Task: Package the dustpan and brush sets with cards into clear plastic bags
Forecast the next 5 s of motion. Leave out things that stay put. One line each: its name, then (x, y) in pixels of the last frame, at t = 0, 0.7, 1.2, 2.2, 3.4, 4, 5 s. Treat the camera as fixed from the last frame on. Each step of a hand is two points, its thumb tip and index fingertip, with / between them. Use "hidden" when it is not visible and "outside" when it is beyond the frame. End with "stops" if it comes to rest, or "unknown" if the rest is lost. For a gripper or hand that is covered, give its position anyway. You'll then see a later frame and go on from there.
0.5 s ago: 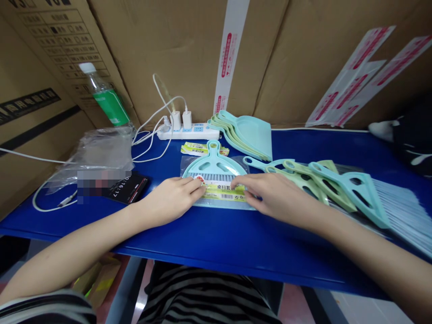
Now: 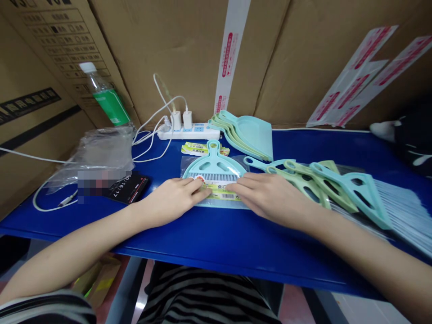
left hand: (197, 196)/(208, 192) (196, 197)/(210, 192) (193, 195)/(203, 191) (175, 186)/(181, 192) (180, 183)/(180, 181) (180, 185)/(178, 185) (179, 184)/(180, 185)
right hand: (238, 191)/(229, 195) (236, 198)/(216, 191) (238, 195)/(219, 194) (258, 188)/(252, 197) (249, 188)/(244, 184) (249, 187)/(245, 187) (249, 188)/(246, 189)

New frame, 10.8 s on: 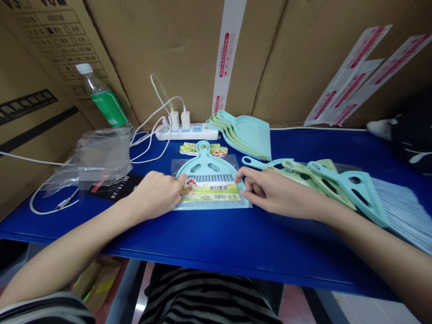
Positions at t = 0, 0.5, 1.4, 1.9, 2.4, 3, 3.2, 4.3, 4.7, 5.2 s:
bagged blue dustpan and brush set: (207, 177) (206, 174) (202, 179) (199, 182) (198, 187) (198, 185) (202, 179) (188, 202) stops
light blue hand brush: (367, 195) (367, 195) (333, 183) (316, 177) (263, 186) (254, 190) (256, 191) (266, 199) (264, 211) (287, 217)
light blue dustpan: (250, 132) (250, 132) (250, 132) (250, 132) (250, 132) (250, 132) (250, 132) (254, 130) (210, 152) (203, 174)
left hand: (173, 189)/(175, 186) (181, 193)/(189, 196) (197, 214)/(196, 222) (211, 223)/(213, 223) (218, 230)/(218, 235) (209, 206)/(213, 208) (209, 196)/(213, 199) (237, 145)/(236, 152) (202, 174)/(205, 178) (204, 203)/(210, 201)
right hand: (240, 190)/(237, 189) (243, 172)/(237, 167) unknown

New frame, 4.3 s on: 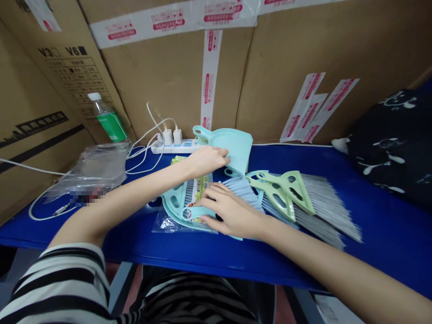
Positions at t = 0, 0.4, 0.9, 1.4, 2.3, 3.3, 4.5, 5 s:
light blue hand brush: (231, 202) (224, 211) (224, 209) (201, 204) (201, 203) (198, 200) (196, 198) (200, 199)
light blue dustpan: (231, 147) (192, 165) (182, 182) (192, 203) (200, 213) (199, 215) (201, 214) (204, 215)
left hand: (217, 159)/(217, 165) (185, 183)/(189, 186) (184, 206)/(191, 206) (202, 235)/(214, 230) (175, 183)/(176, 184) (182, 185)/(183, 193) (174, 188)/(178, 196) (179, 187)/(187, 192)
right hand: (200, 217)/(197, 211) (200, 224)/(195, 219) (210, 195)/(207, 193) (193, 194)/(193, 194) (196, 198)/(185, 191) (189, 212)/(179, 187) (239, 175)/(228, 176) (234, 171)/(229, 173)

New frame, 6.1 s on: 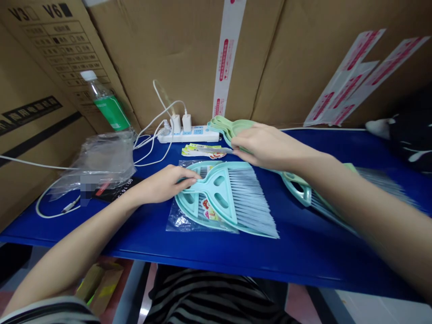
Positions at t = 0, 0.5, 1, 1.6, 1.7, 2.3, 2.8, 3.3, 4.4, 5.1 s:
yellow printed label card: (216, 150) (240, 175) (248, 199) (247, 198) (247, 198) (247, 198) (248, 196) (248, 196) (249, 198) (259, 198)
right hand: (233, 150)/(238, 158) (254, 196)/(247, 206) (248, 222)/(226, 179) (244, 222)/(227, 178) (244, 222)/(228, 178) (244, 222)/(230, 180) (262, 173)/(258, 168) (272, 166)/(262, 167) (248, 165)/(243, 168) (259, 158)/(250, 166)

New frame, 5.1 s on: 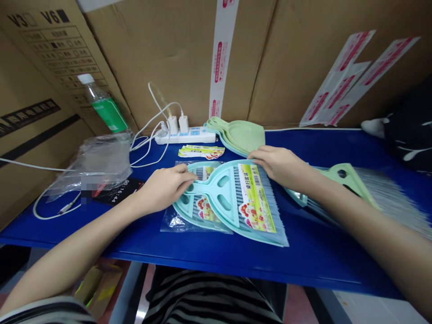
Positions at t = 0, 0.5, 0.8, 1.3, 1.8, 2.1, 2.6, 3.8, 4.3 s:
light blue hand brush: (231, 194) (231, 195) (230, 195) (230, 195) (231, 195) (231, 195) (230, 195) (251, 187) (246, 181)
light blue dustpan: (233, 214) (232, 214) (231, 214) (232, 214) (232, 215) (232, 215) (231, 215) (253, 209) (248, 200)
yellow printed label card: (254, 198) (254, 197) (252, 197) (253, 197) (253, 198) (253, 198) (252, 198) (275, 190) (271, 184)
clear plastic bag: (100, 159) (100, 159) (92, 161) (103, 153) (141, 141) (126, 148) hidden (139, 163) (167, 176)
left hand: (190, 181)/(195, 182) (149, 156)/(147, 155) (134, 152)/(141, 153) (135, 155)/(142, 159) (165, 171)/(168, 176) (152, 171)/(161, 177) unknown
right hand: (253, 158)/(245, 166) (252, 161)/(242, 169) (252, 162)/(243, 170) (251, 164)/(243, 172) (254, 168)/(248, 173) (254, 169)/(251, 173) (257, 169)/(249, 174) (267, 155)/(269, 163) (266, 152)/(269, 160)

